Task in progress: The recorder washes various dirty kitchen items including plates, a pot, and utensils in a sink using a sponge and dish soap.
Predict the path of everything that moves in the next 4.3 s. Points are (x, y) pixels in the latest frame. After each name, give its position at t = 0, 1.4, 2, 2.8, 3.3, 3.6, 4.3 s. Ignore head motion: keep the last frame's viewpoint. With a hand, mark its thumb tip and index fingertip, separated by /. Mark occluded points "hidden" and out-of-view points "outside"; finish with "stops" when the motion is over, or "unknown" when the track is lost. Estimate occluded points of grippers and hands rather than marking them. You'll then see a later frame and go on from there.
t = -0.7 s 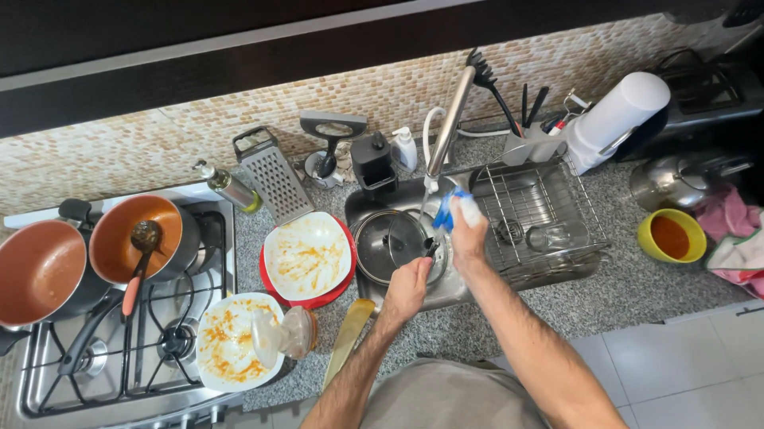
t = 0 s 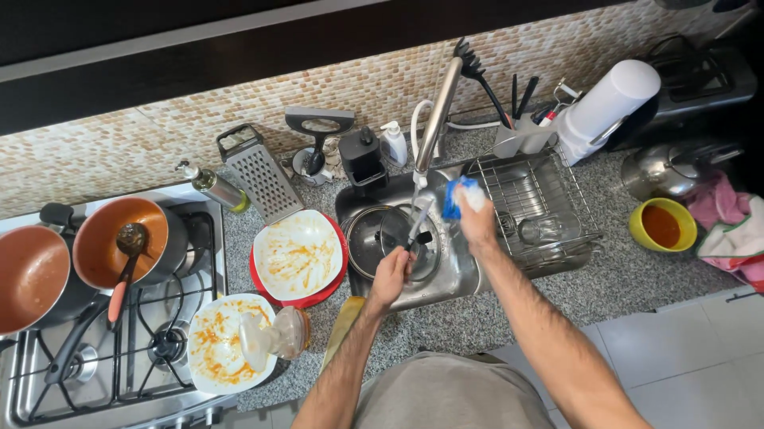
blue soapy sponge: (462, 198) (433, 232) (451, 243) (454, 251) (458, 256) (459, 252) (426, 255)
black-handled knife: (414, 232) (424, 217) (417, 219) (439, 203) (533, 76) (522, 93) (522, 93)
left hand: (405, 251)/(415, 262) (432, 210)/(437, 217) (417, 208)/(421, 201) (435, 198)/(443, 193) (543, 90)/(542, 93) (541, 122)/(550, 111) (319, 277)/(326, 284)
right hand: (448, 188)/(455, 190) (421, 240)/(429, 238) (438, 259)/(450, 248) (439, 265)/(453, 246) (450, 272)/(457, 252) (446, 267)/(453, 245) (410, 246)/(415, 253)

